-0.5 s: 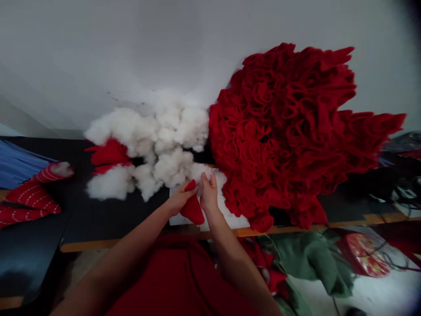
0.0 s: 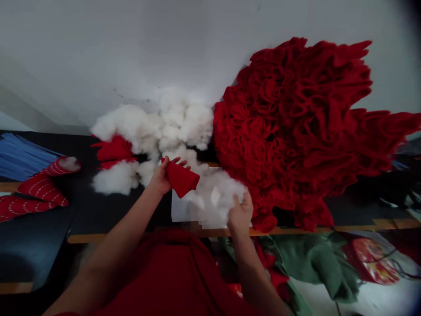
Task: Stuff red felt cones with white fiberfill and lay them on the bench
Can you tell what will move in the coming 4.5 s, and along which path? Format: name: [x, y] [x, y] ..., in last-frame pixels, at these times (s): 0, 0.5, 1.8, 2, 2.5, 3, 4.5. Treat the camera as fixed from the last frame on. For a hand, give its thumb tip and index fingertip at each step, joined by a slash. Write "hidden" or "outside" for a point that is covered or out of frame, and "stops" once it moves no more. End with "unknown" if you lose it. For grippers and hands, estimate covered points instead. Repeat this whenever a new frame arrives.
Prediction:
red felt cone: [181, 177] [192, 174] [197, 180] [201, 179] [196, 180] [186, 176] [192, 186]
white fiberfill tuft: [227, 190] [202, 190] hidden hidden hidden hidden hidden
left hand: [169, 156]/[180, 159] [181, 155]/[189, 157] [200, 168]/[192, 154] [201, 169]/[189, 156] [201, 174]/[195, 161] [183, 168]/[182, 164] [191, 169]/[192, 166]
right hand: [233, 191]/[236, 184] [204, 191]/[197, 185] [194, 184]/[191, 179] [194, 181]/[195, 171] [198, 185]/[193, 180] [197, 197]/[198, 178] unknown

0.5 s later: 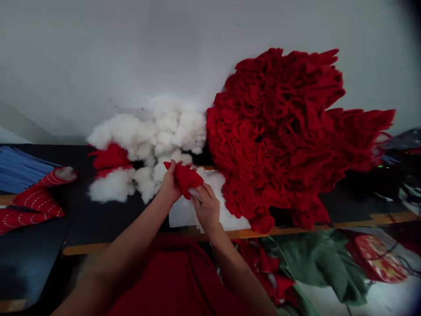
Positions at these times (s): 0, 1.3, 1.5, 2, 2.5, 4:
red felt cone: [186, 178] [191, 183] [195, 182] [190, 183] [180, 180] [187, 190]
left hand: [175, 160]/[183, 162] [193, 171]/[185, 158] [194, 172]/[183, 161] [194, 177]/[189, 165] [177, 172]/[177, 168] [185, 173]/[186, 170]
right hand: [198, 195]/[191, 188] [188, 188]/[186, 183] [189, 184]/[189, 175] [192, 189]/[188, 184] [191, 200]/[192, 181] unknown

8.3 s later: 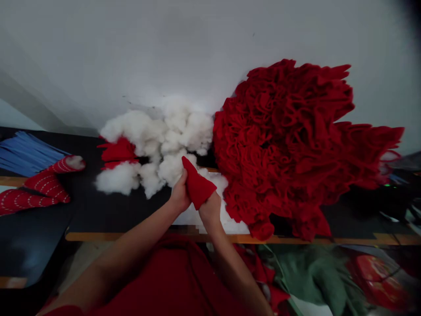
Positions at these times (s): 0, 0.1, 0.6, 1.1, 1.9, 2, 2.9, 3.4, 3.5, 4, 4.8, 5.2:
red felt cone: [197, 186] [198, 184] [191, 172] [185, 176] [192, 174] [193, 172] [194, 165] [201, 169] [204, 169] [202, 164] [197, 170] [191, 174]
white fiberfill tuft: [219, 183] [219, 183] [219, 183] [219, 183] hidden hidden [199, 177] hidden hidden hidden hidden hidden
left hand: [183, 168]/[194, 171] [184, 168]/[193, 169] [180, 170]/[197, 173] [178, 177]/[190, 179] [189, 174]/[194, 173] [190, 171]/[196, 170] [190, 165]/[197, 168] [203, 178]/[204, 169] [205, 182]/[208, 171] [202, 165]/[200, 155] [204, 174]/[203, 162] [192, 153]/[199, 154]
right hand: [199, 193]/[196, 183] [198, 192]/[199, 180] [192, 198]/[187, 191] [186, 202]/[180, 193] unknown

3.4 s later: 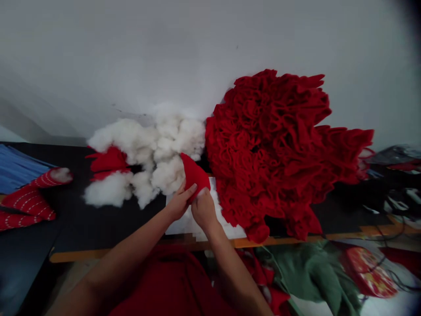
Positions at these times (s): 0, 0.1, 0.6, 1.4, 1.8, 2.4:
red felt cone: [195, 176] [198, 176] [195, 172] [191, 178] [185, 183] [185, 183]
left hand: [197, 186]/[198, 177] [199, 191]/[202, 179] [195, 174]/[194, 163] [197, 182]/[196, 170] [184, 162]/[192, 162] [186, 165]/[187, 165]
right hand: [196, 197]/[189, 191] [199, 197]/[192, 190] [191, 185]/[189, 173] unknown

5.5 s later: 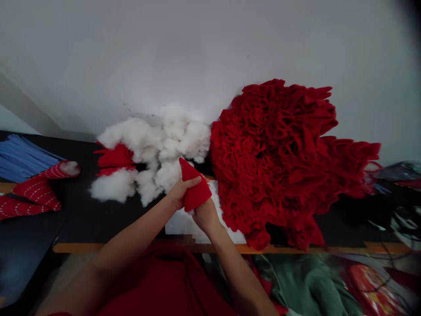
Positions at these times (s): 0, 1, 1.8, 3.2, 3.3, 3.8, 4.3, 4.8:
red felt cone: [195, 187] [194, 184] [200, 183] [203, 181] [200, 181] [201, 181] [199, 187] [199, 188]
left hand: [201, 179]/[203, 178] [194, 177]/[201, 172] [190, 190]/[194, 183] [195, 195]/[196, 177] [193, 195]/[195, 177] [189, 190]/[192, 179] [189, 188]/[190, 186] [187, 194]/[193, 189]

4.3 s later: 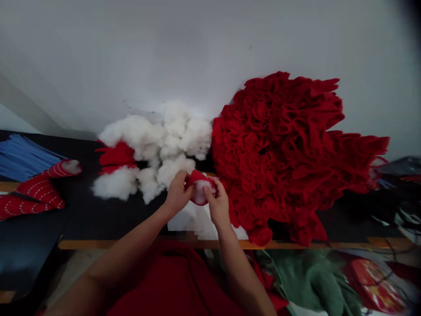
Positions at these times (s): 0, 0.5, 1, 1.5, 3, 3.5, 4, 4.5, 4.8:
right hand: [207, 190]/[209, 177] [208, 191]/[208, 186] [203, 191]/[205, 181] [204, 190]/[206, 183] [206, 191]/[208, 184] [205, 190]/[206, 181] [205, 192]/[204, 187] [197, 192]/[198, 185] [202, 189]/[203, 184]

